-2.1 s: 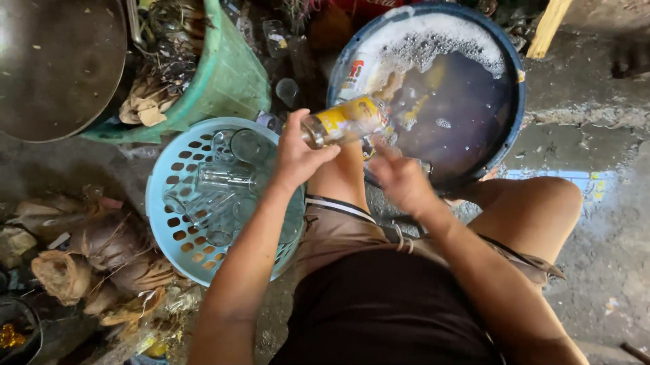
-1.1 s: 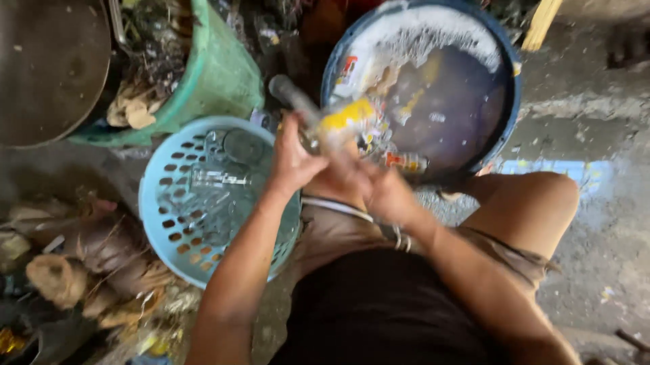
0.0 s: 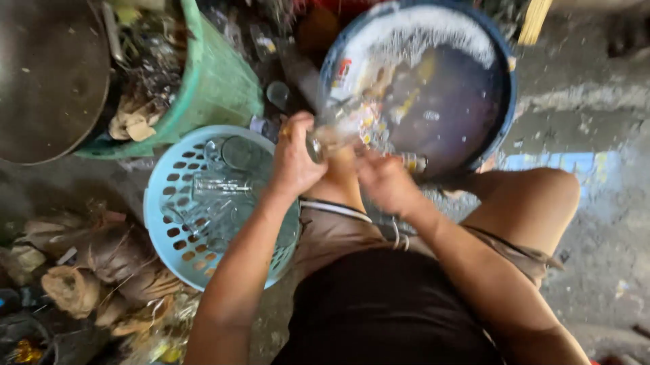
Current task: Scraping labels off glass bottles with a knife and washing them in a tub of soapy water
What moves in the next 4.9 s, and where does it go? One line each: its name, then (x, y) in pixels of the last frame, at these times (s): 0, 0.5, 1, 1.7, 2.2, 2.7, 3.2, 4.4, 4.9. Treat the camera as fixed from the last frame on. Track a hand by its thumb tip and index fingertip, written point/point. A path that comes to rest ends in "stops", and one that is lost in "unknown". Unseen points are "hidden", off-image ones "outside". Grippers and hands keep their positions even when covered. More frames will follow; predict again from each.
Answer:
clear glass jar: (340, 129) (360, 113) (411, 94) (408, 89) (340, 123) (343, 130) (347, 132) (356, 135) (340, 132)
knife with dark handle: (330, 117) (405, 117) (428, 144) (452, 119) (397, 130) (372, 134) (376, 112) (372, 129) (365, 135)
left hand: (324, 154)/(310, 128) (347, 132)/(340, 97) (405, 109)/(406, 81) (395, 106)/(395, 74) (345, 149)/(317, 114) (339, 157)/(321, 119) (336, 161)/(322, 121) (340, 158)/(332, 130) (331, 163)/(312, 124)
right hand: (351, 171)/(347, 149) (400, 146)/(398, 143) (423, 156)/(425, 159) (446, 139)/(440, 149) (401, 156)/(401, 145) (366, 157)/(369, 139) (375, 151)/(376, 132) (374, 158)/(375, 140) (365, 164)/(366, 142)

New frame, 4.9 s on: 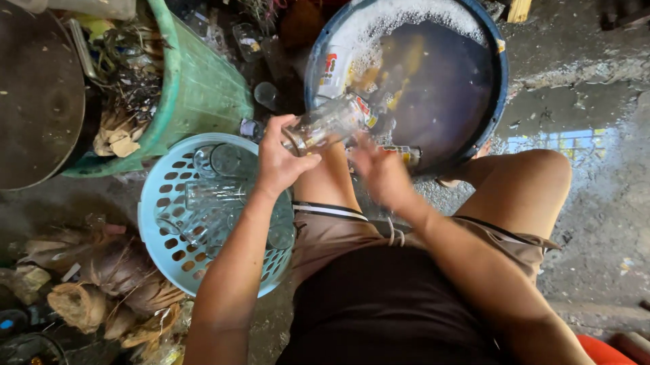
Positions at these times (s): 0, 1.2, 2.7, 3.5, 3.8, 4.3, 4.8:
clear glass jar: (325, 126) (326, 124) (338, 130) (367, 107) (393, 87) (387, 77) (390, 81)
knife with dark handle: (350, 127) (351, 128) (352, 131) (438, 123) (462, 121) (463, 117) (432, 113)
left hand: (319, 158)/(296, 120) (323, 156)/(299, 123) (332, 161)/(313, 121) (353, 132)/(346, 90) (379, 102)/(378, 71) (387, 93)/(377, 63) (375, 93)/(365, 54)
right hand: (353, 157)/(353, 134) (353, 159)/(353, 135) (363, 148)/(365, 129) (407, 131)/(403, 139) (436, 137)/(432, 137) (439, 136)/(438, 136) (428, 127)/(418, 130)

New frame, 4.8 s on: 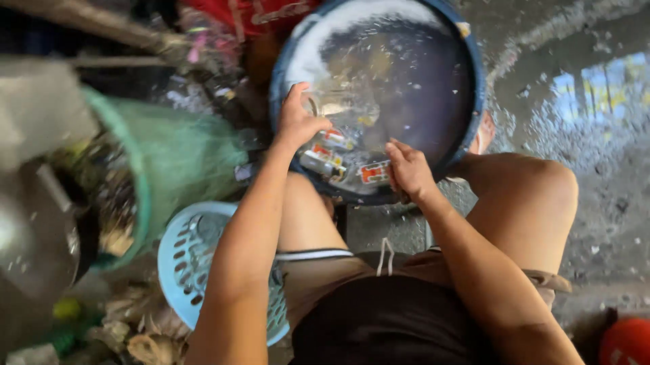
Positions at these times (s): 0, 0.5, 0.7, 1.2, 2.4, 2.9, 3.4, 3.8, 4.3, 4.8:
clear glass jar: (342, 107) (292, 162) (284, 174) (280, 177) (273, 182) (266, 182) (270, 187) (266, 189) (267, 186) (269, 183)
knife with dark handle: (390, 132) (329, 168) (263, 195) (260, 191) (307, 181) (328, 162) (260, 206) (296, 180) (308, 174) (311, 171)
left hand: (329, 125)/(310, 88) (292, 188)/(264, 153) (286, 203)/(260, 172) (286, 207)/(258, 177) (272, 207)/(248, 188) (270, 213)/(244, 191) (274, 216)/(243, 190) (271, 221)/(240, 194) (271, 214)/(239, 189) (270, 205)/(243, 183)
right hand: (387, 149)/(383, 150) (335, 198)/(335, 192) (303, 234)/(301, 213) (301, 227)/(298, 210) (306, 216)/(303, 194) (327, 201)/(327, 177) (286, 242)/(283, 218) (307, 211)/(310, 196) (316, 205)/(317, 188) (332, 189)/(342, 207)

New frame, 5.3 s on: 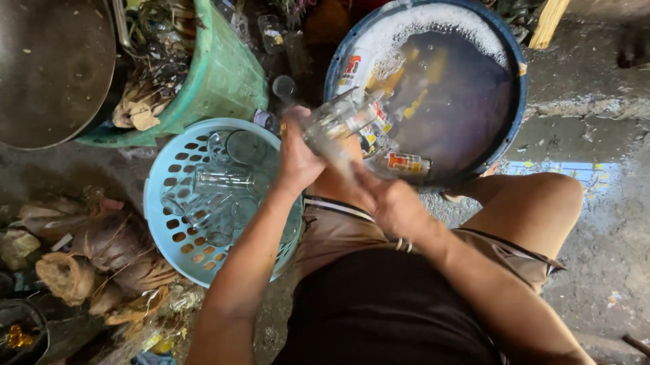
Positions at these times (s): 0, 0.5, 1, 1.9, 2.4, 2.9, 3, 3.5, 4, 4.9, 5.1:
clear glass jar: (339, 120) (350, 125) (407, 94) (423, 89) (410, 78) (211, 195) (166, 222) (270, 171) (276, 171) (274, 181) (279, 176)
knife with dark handle: (333, 152) (350, 133) (477, 147) (440, 119) (448, 128) (456, 136) (454, 140) (450, 147) (451, 144) (474, 128) (505, 95)
left hand: (334, 146)/(310, 113) (335, 144)/(328, 112) (411, 101)/(390, 79) (426, 72)/(398, 89) (393, 77)/(383, 74) unknown
right hand: (357, 186)/(357, 162) (364, 173)/(362, 149) (453, 153)/(451, 154) (433, 144)/(435, 129) (444, 149)/(443, 141) (450, 162)/(450, 168) (446, 163)/(448, 169) (444, 168)/(448, 176) (442, 167)/(447, 173) (457, 146)/(458, 146) (497, 113)/(496, 114)

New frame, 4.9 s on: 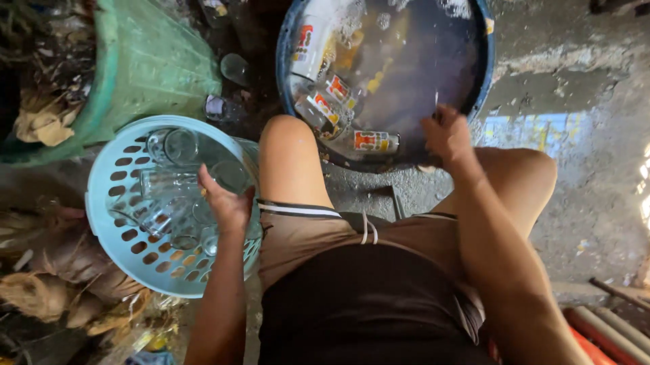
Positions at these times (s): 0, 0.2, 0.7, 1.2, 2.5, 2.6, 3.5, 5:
clear glass jar: (230, 180) (250, 235) stops
knife with dark handle: (438, 101) (468, 63) (487, 33) (496, 22) (492, 28) (493, 28) (496, 26) (502, 40)
glass jar with red and yellow label: hidden hidden hidden hidden (389, 88) (394, 93) (404, 102) (422, 81)
left hand: (252, 189)/(203, 163) (243, 195)/(198, 163) (371, 91)/(368, 79) (377, 95)/(375, 79) (388, 81)/(382, 79) (400, 100)/(379, 86) (407, 117)/(398, 95) (423, 92)/(403, 62)
right hand: (422, 123)/(423, 122) (460, 84)/(459, 85) (472, 44)/(484, 30) (480, 31)/(493, 12) (477, 33)/(486, 32) (478, 33)/(487, 29) (480, 37)/(492, 10) (488, 37)/(495, 41)

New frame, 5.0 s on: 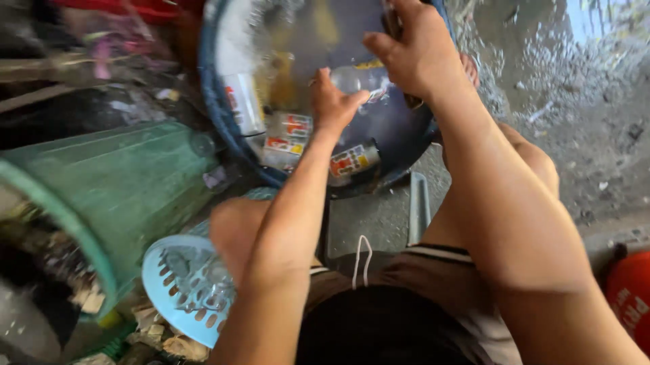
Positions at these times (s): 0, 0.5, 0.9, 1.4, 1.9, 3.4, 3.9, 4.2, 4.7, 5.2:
knife with dark handle: (392, 28) (334, 144) (304, 184) (271, 185) (249, 216) (250, 215) (235, 211) (230, 215) (229, 204) (238, 203)
glass jar with red and yellow label: (360, 80) (242, 107) (233, 157) (209, 203) (228, 223) (224, 226) (220, 215) (217, 214) (213, 217) (221, 224)
left hand: (366, 93)/(329, 71) (261, 133)/(196, 90) (217, 162)/(172, 115) (217, 227)/(161, 187) (240, 246)/(195, 217) (232, 257)/(189, 230) (232, 248)/(195, 223) (226, 244)/(198, 224) (221, 247)/(199, 230) (231, 258)/(190, 230)
right hand: (370, 38)/(384, 33) (332, 163)/(337, 167) (313, 200)/(323, 205) (294, 208)/(300, 212) (260, 249)/(256, 222) (261, 250)/(253, 219) (254, 255)/(241, 227) (246, 262)/(240, 227) (263, 256)/(247, 233) (271, 257)/(263, 244)

